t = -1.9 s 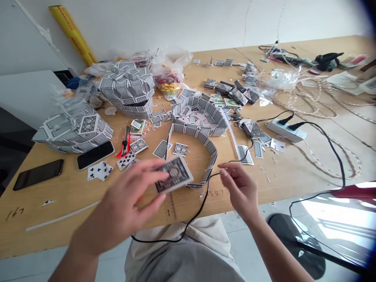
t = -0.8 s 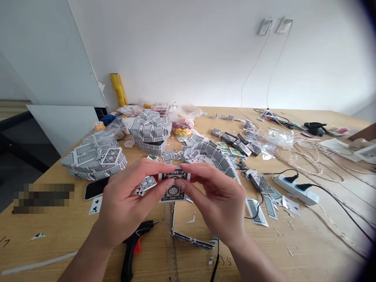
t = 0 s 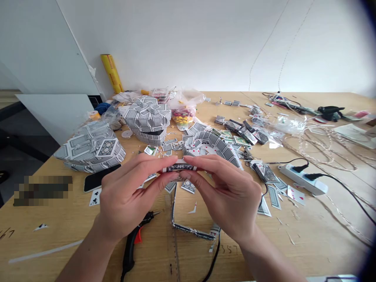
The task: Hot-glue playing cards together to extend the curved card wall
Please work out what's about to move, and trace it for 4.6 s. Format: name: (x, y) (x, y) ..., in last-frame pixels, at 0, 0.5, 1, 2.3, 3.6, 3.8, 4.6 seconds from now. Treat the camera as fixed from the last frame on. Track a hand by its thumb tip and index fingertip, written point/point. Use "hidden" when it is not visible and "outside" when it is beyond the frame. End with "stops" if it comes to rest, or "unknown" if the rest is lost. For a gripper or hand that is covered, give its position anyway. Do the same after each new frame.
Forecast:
queen of clubs playing card: (179, 168) (177, 169) (179, 167) (177, 175) (172, 176) (173, 172) (176, 172)
left hand: (170, 173)/(178, 158) (170, 174)/(177, 162) (170, 173)/(178, 163) (173, 163)/(172, 167) (171, 153)/(171, 163) (181, 162)/(180, 178) (185, 184)/(184, 154)
right hand: (186, 173)/(183, 161) (186, 173)/(181, 165) (188, 170)/(180, 165) (180, 167)/(185, 171) (185, 165)/(178, 151) (180, 172)/(180, 164) (180, 165)/(185, 166)

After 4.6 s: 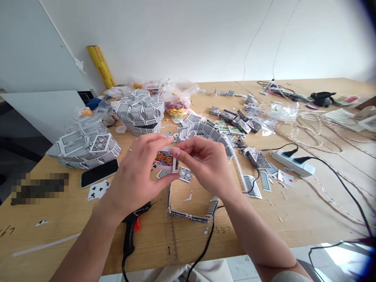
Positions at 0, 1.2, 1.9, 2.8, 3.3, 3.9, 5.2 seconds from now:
queen of clubs playing card: (166, 160) (168, 164) (172, 167) (169, 161) (172, 164) (166, 164) (169, 174)
left hand: (176, 171)/(173, 141) (182, 172)/(179, 146) (186, 172)/(180, 152) (181, 167)/(175, 146) (180, 166)/(178, 151) (163, 155)/(165, 153) (161, 161)/(160, 168)
right hand: (170, 152)/(175, 154) (171, 155)/(179, 168) (179, 153)/(186, 171) (176, 152)/(175, 155) (179, 153)/(176, 157) (169, 155)/(168, 156) (172, 163)/(171, 165)

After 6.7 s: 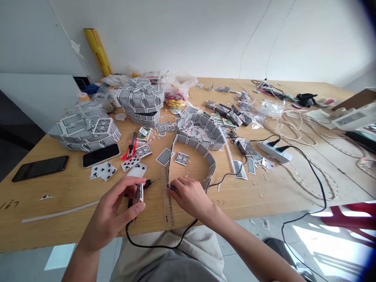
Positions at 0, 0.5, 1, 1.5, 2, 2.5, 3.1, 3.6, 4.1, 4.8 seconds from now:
queen of clubs playing card: (139, 194) (163, 202) (166, 200) (165, 194) (167, 196) (169, 190) (168, 182) (168, 182) (169, 183) (168, 186)
curved wall loop of playing cards: (192, 161) (191, 160) (186, 162) (188, 164) (190, 164) (185, 165) (180, 166) (180, 167) (178, 169) (178, 170)
left hand: (143, 198)/(143, 182) (165, 184)/(163, 190) (162, 178)/(169, 184) (178, 206)/(172, 182) (179, 204)/(175, 185) (182, 200)/(179, 184) (179, 188)/(175, 190) (178, 189)/(175, 191) (178, 192)/(177, 191) (175, 187)/(175, 187)
right hand: (169, 191)/(172, 189) (184, 186)/(186, 183) (183, 193)/(184, 189) (183, 197)/(184, 194) (190, 194)/(193, 185) (193, 196)/(190, 182) (193, 196)/(191, 183) (193, 197)/(190, 183) (191, 199)/(187, 185) (187, 201)/(183, 188)

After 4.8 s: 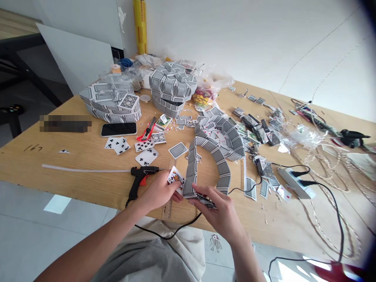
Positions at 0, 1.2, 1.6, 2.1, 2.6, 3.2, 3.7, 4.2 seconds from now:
curved wall loop of playing cards: (206, 168) (209, 170) (204, 168) (202, 159) (200, 154) (204, 155) stops
left hand: (183, 182)/(182, 182) (177, 193)/(184, 169) (178, 197)/(189, 186) (187, 181)/(191, 186) (202, 182)/(203, 183) (204, 182)/(206, 183) (203, 181)/(204, 184) (203, 179)/(206, 179)
right hand: (193, 200)/(191, 186) (224, 181)/(230, 173) (225, 175)/(223, 163) (221, 162)/(217, 155) (215, 153)/(213, 150) (215, 193)/(211, 187) (212, 194)/(210, 191) (212, 190)/(212, 186)

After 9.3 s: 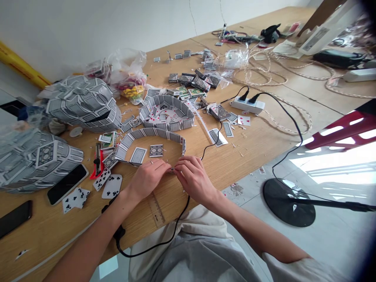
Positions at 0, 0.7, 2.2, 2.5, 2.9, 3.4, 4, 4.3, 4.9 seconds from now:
left hand: (168, 169)/(170, 170) (168, 168)/(167, 170) (167, 170)/(171, 169) (168, 170)/(172, 171) (169, 167)/(170, 170) (161, 169)/(160, 172) (170, 180)/(160, 175) stops
right hand: (175, 170)/(173, 172) (175, 169)/(174, 172) (178, 172)/(175, 174) (178, 171)/(176, 173) (179, 170)/(176, 168) (175, 170)/(175, 172) (166, 175)/(168, 172) stops

